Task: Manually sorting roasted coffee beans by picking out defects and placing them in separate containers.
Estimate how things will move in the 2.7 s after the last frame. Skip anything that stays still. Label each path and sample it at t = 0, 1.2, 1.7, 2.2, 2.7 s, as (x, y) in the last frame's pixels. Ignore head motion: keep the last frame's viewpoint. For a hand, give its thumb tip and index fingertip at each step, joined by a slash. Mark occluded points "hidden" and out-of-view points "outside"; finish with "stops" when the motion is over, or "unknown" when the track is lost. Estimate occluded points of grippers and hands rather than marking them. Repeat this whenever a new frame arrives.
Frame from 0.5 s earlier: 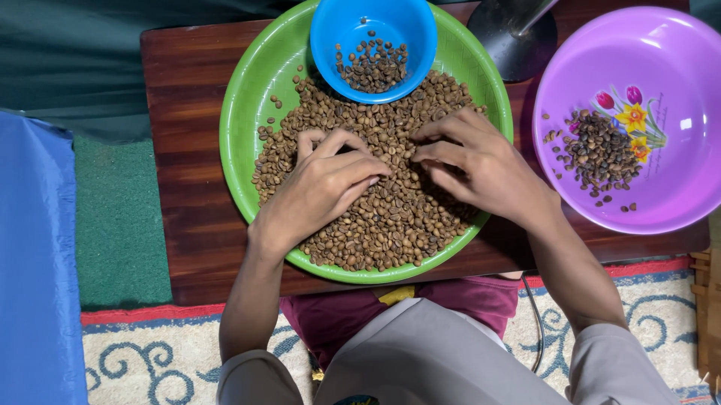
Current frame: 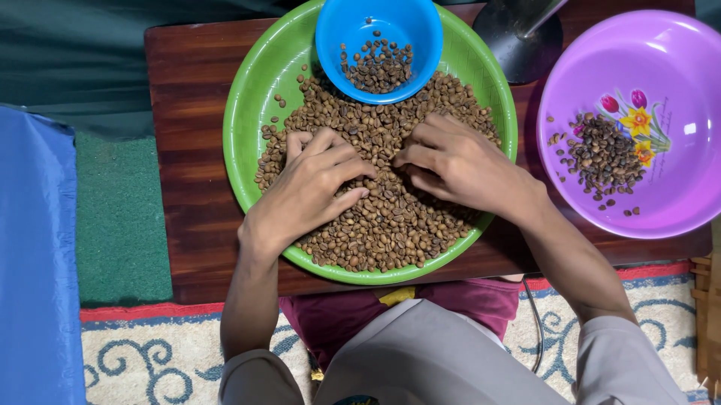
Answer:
left hand: (367, 193)/(373, 177) (363, 171)/(380, 165) (366, 195)/(371, 183) (363, 195)/(366, 187) (358, 181)/(368, 159)
right hand: (406, 176)/(403, 163) (388, 206)/(376, 183) (409, 197)/(406, 180) (405, 190)/(402, 170) (402, 188)/(394, 173)

